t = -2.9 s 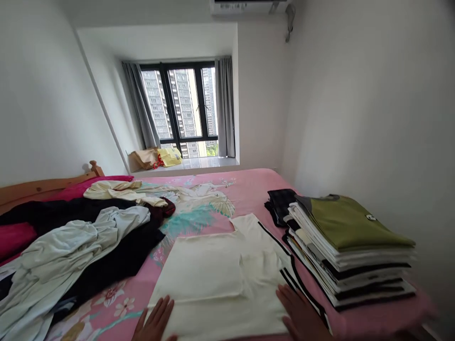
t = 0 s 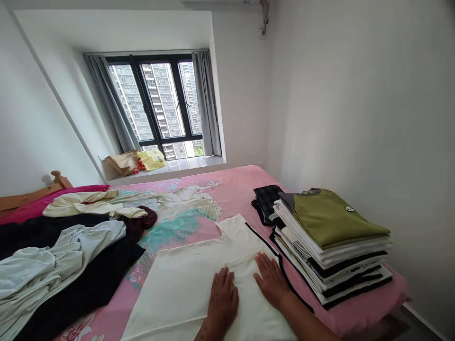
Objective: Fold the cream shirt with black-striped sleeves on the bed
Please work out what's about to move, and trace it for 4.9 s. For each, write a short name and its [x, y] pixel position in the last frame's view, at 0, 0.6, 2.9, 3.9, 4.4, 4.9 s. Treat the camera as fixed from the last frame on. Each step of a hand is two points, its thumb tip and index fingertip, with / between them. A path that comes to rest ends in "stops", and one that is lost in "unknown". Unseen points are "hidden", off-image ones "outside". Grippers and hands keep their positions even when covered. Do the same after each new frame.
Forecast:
cream shirt with black-striped sleeves: [208, 282] [208, 282] [219, 297] [211, 295] [216, 296] [222, 291]
left hand: [232, 289]/[234, 274] [234, 287]/[236, 272] outside [223, 334]/[227, 312] outside/[206, 337] outside
right hand: [255, 273]/[256, 258] [291, 315]/[282, 295] [305, 318]/[307, 316] [307, 313]/[309, 313] [309, 323]/[311, 320] [309, 324]/[312, 322]

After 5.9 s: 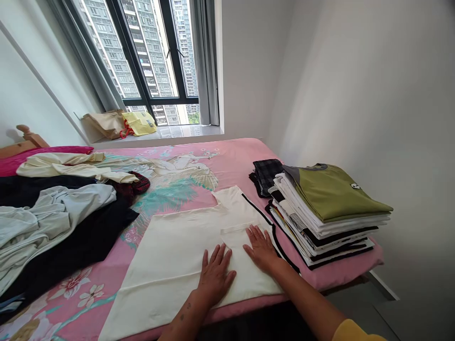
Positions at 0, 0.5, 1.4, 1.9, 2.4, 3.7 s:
cream shirt with black-striped sleeves: [203, 254] [203, 254] [203, 254] [205, 251] [203, 261] [206, 269]
left hand: [230, 272]/[231, 251] [231, 250]/[230, 232] [164, 222]/[164, 215] [158, 220]/[163, 218] [149, 228]/[150, 232] [213, 283]/[221, 265]
right hand: [245, 245]/[247, 230] [243, 239]/[246, 225] [232, 206]/[230, 201] [232, 198]/[229, 194] [241, 201]/[240, 201] [223, 253]/[222, 245]

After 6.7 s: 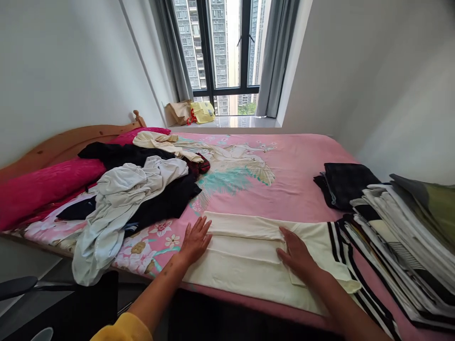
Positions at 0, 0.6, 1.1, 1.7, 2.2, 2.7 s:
cream shirt with black-striped sleeves: [267, 257] [256, 254] [260, 257] [263, 257] [266, 248] [260, 246]
left hand: [206, 234]/[207, 221] [291, 280]/[300, 267] [298, 264]/[304, 266] [326, 289]/[333, 262] [333, 252]/[331, 242] [326, 277]/[340, 263]
right hand: [279, 247]/[278, 228] [360, 294]/[343, 273] [365, 280]/[355, 272] [367, 288]/[361, 285] [343, 271]/[330, 253] unknown

